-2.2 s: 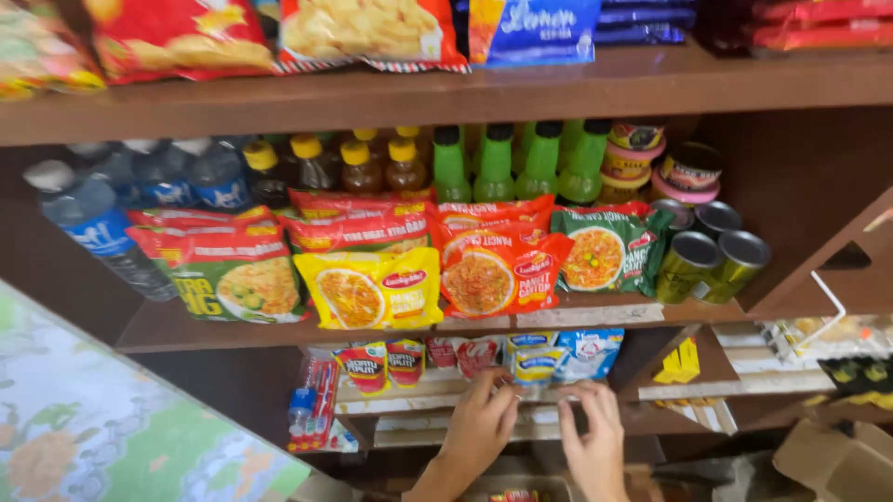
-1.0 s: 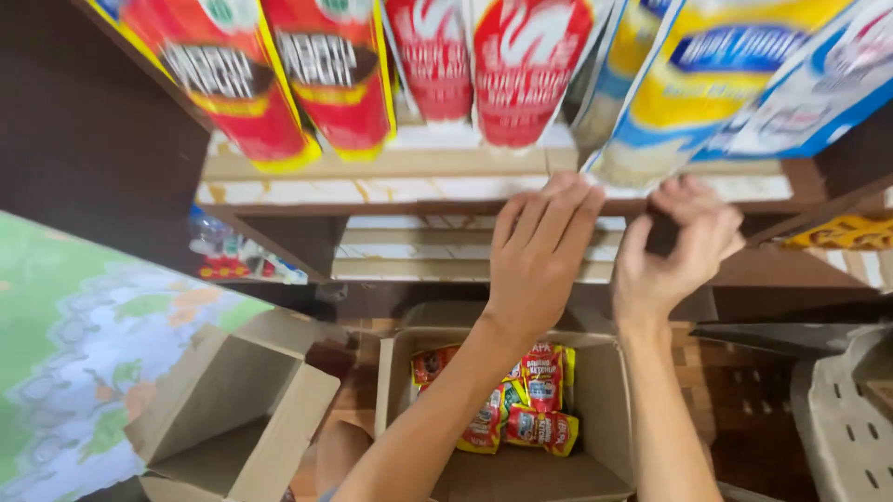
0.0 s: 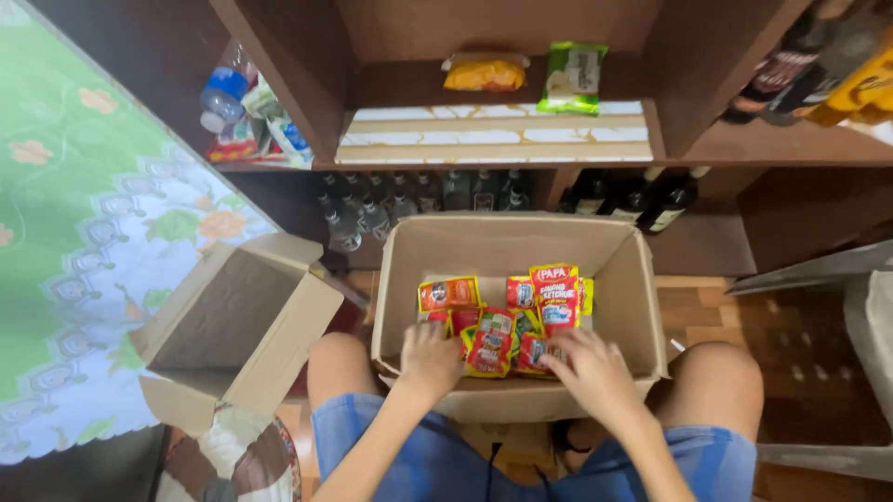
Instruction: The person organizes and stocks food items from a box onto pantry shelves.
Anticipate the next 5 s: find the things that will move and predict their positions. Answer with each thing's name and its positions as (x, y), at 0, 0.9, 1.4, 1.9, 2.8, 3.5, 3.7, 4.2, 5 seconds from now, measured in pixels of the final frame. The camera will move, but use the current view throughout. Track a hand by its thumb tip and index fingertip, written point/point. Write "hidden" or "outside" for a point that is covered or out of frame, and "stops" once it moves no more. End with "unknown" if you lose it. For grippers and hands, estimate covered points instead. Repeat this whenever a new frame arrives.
red Datu Puti soy sauce pouch: (465, 321) (465, 321) (465, 321) (462, 314) (457, 302) (471, 285) (481, 318) (488, 302) (481, 306)
orange seasoning sachet: (449, 293) (449, 293) (449, 293) (449, 293) (447, 273) (415, 282) (399, 286) stops
left hand: (458, 365)/(452, 346) (388, 326)/(396, 300) (393, 310)/(392, 289) (459, 282)/(458, 283) (442, 283)/(443, 277) (455, 267)/(465, 266) (480, 320)/(475, 320) (443, 265)/(448, 266) (483, 290)/(496, 282)
right hand: (546, 357)/(552, 347) (531, 367)/(537, 378) (526, 371)/(543, 385) (477, 323)/(475, 302) (474, 304)/(475, 297) (526, 307)/(526, 303) (487, 333)/(497, 287) (500, 301)/(488, 295) (472, 335)/(467, 306)

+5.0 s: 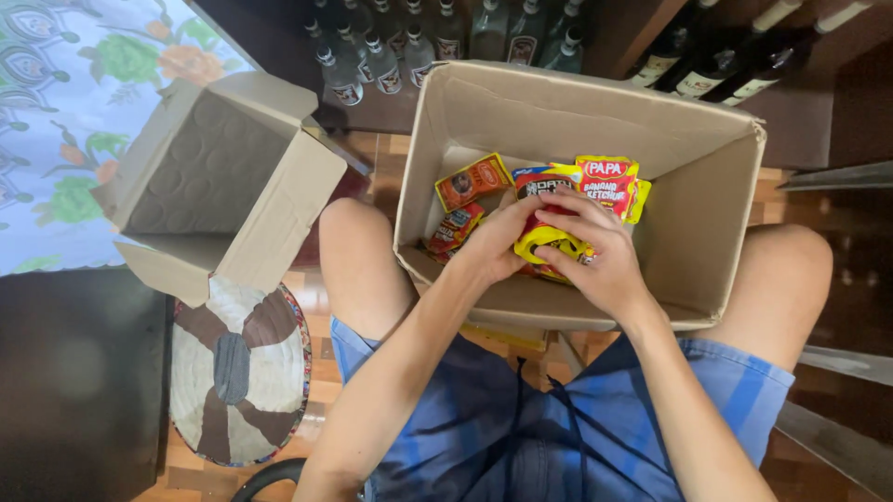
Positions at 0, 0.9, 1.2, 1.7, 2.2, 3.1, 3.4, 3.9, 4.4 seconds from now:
red Datu Puti soy sauce pouch: (550, 216) (550, 196) (541, 208) (541, 208) (539, 208) (550, 228) (558, 242) (573, 232) (547, 226)
left hand: (548, 193)/(560, 184) (554, 191)/(559, 179) (552, 189)/(555, 179) (556, 193)/(555, 179) (549, 187)/(549, 181) (559, 197)/(563, 194) (553, 192)/(568, 209) (577, 274)/(570, 209) (540, 272)/(537, 200)
right hand: (541, 254)/(540, 216) (533, 258)/(522, 239) (534, 267)/(525, 254) (536, 267)/(525, 254) (538, 266)/(530, 253) (572, 217)/(566, 187) (586, 203)/(574, 196) (606, 210)/(625, 176) (561, 267)/(574, 189)

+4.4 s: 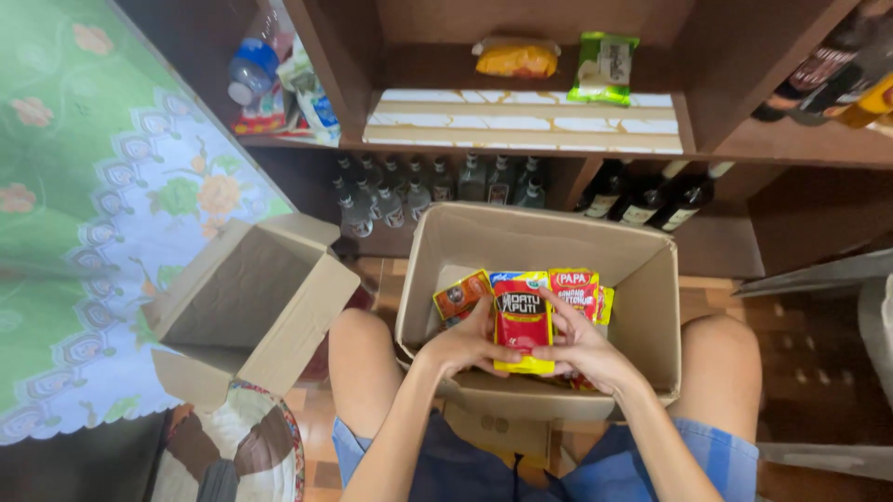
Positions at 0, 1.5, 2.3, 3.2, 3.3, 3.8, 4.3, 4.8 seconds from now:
red Datu Puti soy sauce pouch: (522, 322) outside outside outside stops
orange snack packet: (516, 59) (516, 59) (516, 59) (516, 59) (516, 59) (520, 36) (441, 46) outside
green wafer packet: (604, 68) (604, 68) (604, 68) (604, 68) (604, 68) (593, 35) (482, 39) (211, 10)
left hand: (517, 359)/(510, 300) outside outside (486, 99)/(495, 78) (489, 104)/(499, 75) (505, 51)/(511, 16) (461, 44)/(462, 37) (205, 18)/(163, 5)
right hand: (533, 353)/(538, 289) outside outside (531, 113)/(524, 77) (542, 108)/(545, 70) (558, 67)/(584, 59) (472, 80)/(492, 33) (233, 107)/(205, 8)

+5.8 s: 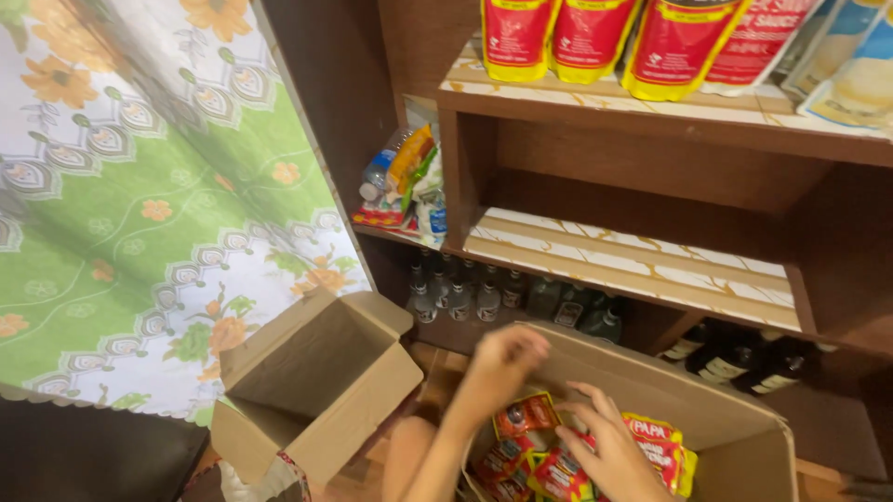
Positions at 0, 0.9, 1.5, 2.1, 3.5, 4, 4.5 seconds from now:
green Datu Puti vinegar pouch: hidden (617, 492) outside (597, 497) (600, 458) (610, 467) (603, 447)
red Papa banana ketchup pouch: (561, 473) (585, 474) (584, 481) outside stops
left hand: (539, 349)/(544, 348) outside/(566, 476) outside/(561, 456) (609, 479)/(579, 432) (611, 459)/(617, 453) (599, 460)/(612, 464) (600, 443)/(593, 421)
right hand: (560, 433)/(557, 409) outside outside outside/(616, 465) (643, 500)/(651, 449) outside/(626, 499) outside/(648, 446)

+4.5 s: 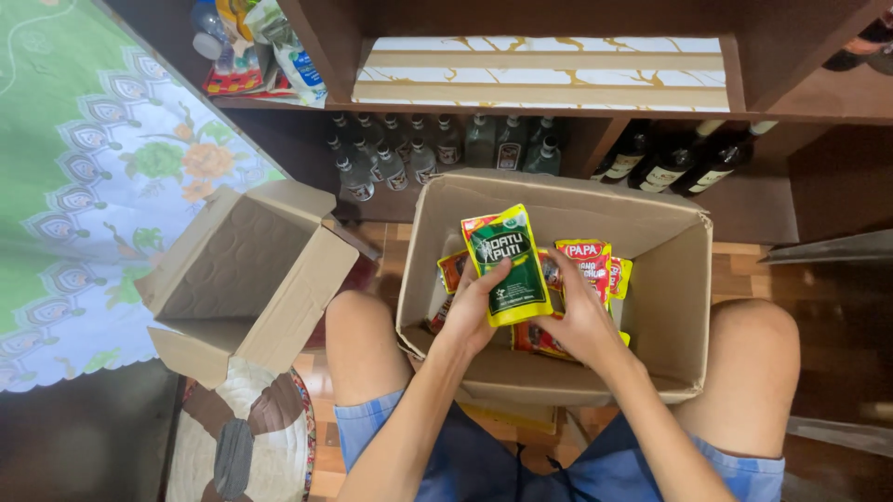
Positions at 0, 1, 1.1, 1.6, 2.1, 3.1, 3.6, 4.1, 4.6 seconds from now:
green Datu Puti vinegar pouch: (508, 265) (497, 261) (503, 264) (523, 288) (525, 291) (557, 272) (680, 151) (721, 62) (721, 68)
left hand: (506, 262)/(501, 243) (494, 251)/(501, 243) (500, 254)/(505, 246) (511, 256)/(518, 255) (526, 267)/(529, 261) (557, 237)/(572, 237) (660, 183)/(671, 140) (678, 103)/(687, 73) (675, 108)/(673, 78)
right hand: (537, 314)/(548, 252) (532, 313)/(521, 300) (525, 326)/(511, 298) (524, 332)/(520, 322) (524, 332)/(516, 314) (552, 327)/(554, 288) (650, 196)/(658, 165) (690, 111)/(733, 74) (693, 112)/(763, 71)

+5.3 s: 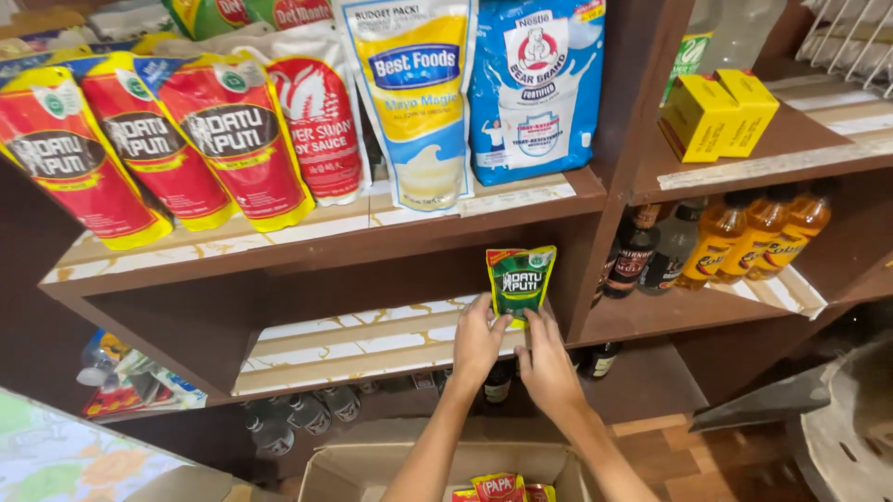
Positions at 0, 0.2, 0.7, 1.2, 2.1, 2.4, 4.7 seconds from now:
green Datu Puti vinegar pouch: (520, 283) (521, 272) (520, 264) (507, 284) stops
red Papa banana ketchup pouch: (500, 489) (500, 489) (500, 489) (500, 489) outside outside outside
left hand: (508, 318)/(496, 307) (511, 306)/(501, 293) (509, 299)/(502, 291) (489, 352)/(489, 335) outside outside outside
right hand: (523, 349)/(529, 309) (518, 334)/(527, 297) (514, 330)/(527, 292) (509, 381)/(509, 352) outside outside unknown

